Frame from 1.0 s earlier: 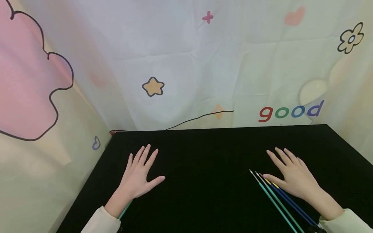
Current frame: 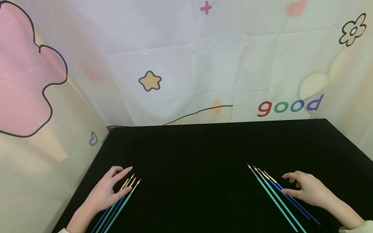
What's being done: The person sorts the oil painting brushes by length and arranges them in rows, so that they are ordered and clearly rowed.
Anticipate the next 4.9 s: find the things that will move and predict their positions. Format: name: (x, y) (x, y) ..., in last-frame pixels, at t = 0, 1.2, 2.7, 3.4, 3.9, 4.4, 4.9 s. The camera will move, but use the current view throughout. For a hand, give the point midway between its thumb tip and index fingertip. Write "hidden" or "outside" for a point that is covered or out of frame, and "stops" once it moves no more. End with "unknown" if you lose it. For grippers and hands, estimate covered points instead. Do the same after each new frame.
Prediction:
short blue paintbrush: (110, 205) (111, 204) (110, 202) (126, 187) (136, 179) (145, 172) (151, 165)
short blue paintbrush: (292, 198) (292, 198) (293, 191) (282, 185) (276, 179) (269, 173) (267, 169)
left hand: (138, 173) (126, 190) (126, 184) (139, 170) (146, 164) (153, 158) (159, 152)
right hand: (277, 181) (280, 189) (281, 181) (272, 171) (266, 166) (260, 161) (259, 157)

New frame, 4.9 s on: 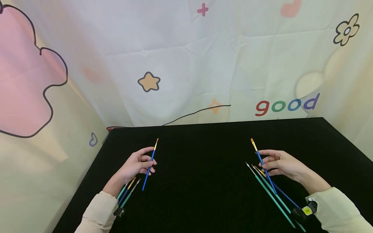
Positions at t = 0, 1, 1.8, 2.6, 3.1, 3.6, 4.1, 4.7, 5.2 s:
short blue paintbrush: (150, 164) (163, 152) (170, 148) (177, 145) (180, 143) (182, 143) (184, 144) stops
short blue paintbrush: (264, 166) (262, 166) (262, 165) (260, 165) (260, 164) (258, 163) (256, 163) (244, 159) (231, 150)
left hand: (158, 152) (169, 141) (176, 138) (182, 135) (184, 134) (186, 136) (188, 138) (189, 141) (189, 142)
right hand: (257, 155) (256, 154) (255, 154) (254, 154) (254, 153) (253, 153) (251, 152) (240, 148) (229, 139)

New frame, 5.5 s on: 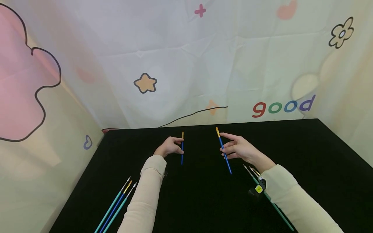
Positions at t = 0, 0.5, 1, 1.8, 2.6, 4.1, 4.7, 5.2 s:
short blue paintbrush: (224, 150) (216, 148) (208, 146) (200, 144) (194, 147) (190, 148) stops
left hand: (186, 144) (186, 144) (186, 144) (186, 144) (186, 144) (183, 143) (176, 142) (176, 146)
right hand: (222, 138) (213, 137) (207, 137) (198, 136) (194, 140) (198, 140) (207, 141) (219, 143)

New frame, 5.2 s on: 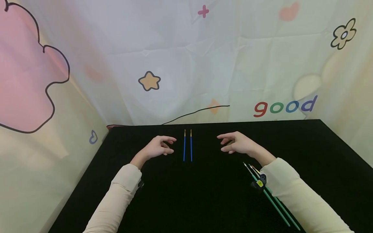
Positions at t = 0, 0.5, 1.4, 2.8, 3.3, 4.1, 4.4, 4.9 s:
long teal paintbrush: (112, 201) (112, 201) (112, 201) (112, 201) (112, 201) (112, 201) (110, 202) (100, 201)
left hand: (177, 143) (175, 146) (160, 155) (129, 184) (127, 193) (129, 195) (128, 193) (121, 190)
right hand: (219, 141) (230, 146) (251, 157) (264, 173) (265, 174) (269, 182) stops

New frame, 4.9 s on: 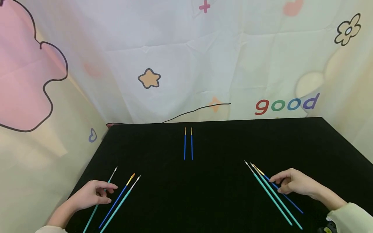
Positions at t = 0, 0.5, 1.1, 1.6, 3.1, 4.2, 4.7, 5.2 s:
short blue paintbrush: (117, 201) (117, 201) (114, 201) (114, 191) (144, 155) (154, 145) (160, 140) (165, 139)
short blue paintbrush: (278, 188) (278, 189) (280, 190) (282, 187) (279, 183) (278, 181) stops
left hand: (122, 189) (128, 195) (125, 195) (126, 184) (152, 152) (160, 139) (165, 136) (170, 135)
right hand: (269, 181) (270, 182) (271, 183) (272, 179) (270, 175) (270, 173) stops

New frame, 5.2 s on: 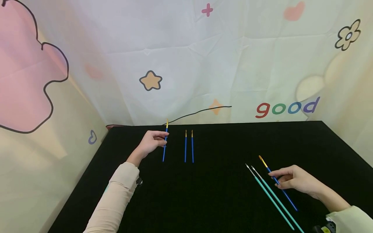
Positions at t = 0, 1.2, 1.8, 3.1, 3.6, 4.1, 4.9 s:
short blue paintbrush: (166, 141) (177, 141) (179, 142) (180, 144) stops
short blue paintbrush: (278, 183) (269, 173) (252, 163) (215, 145) (210, 144) (208, 143) (202, 143)
left hand: (171, 137) (181, 137) (183, 139) (184, 142) stops
right hand: (270, 175) (261, 166) (247, 158) (214, 140) (209, 140) (207, 138) (201, 139)

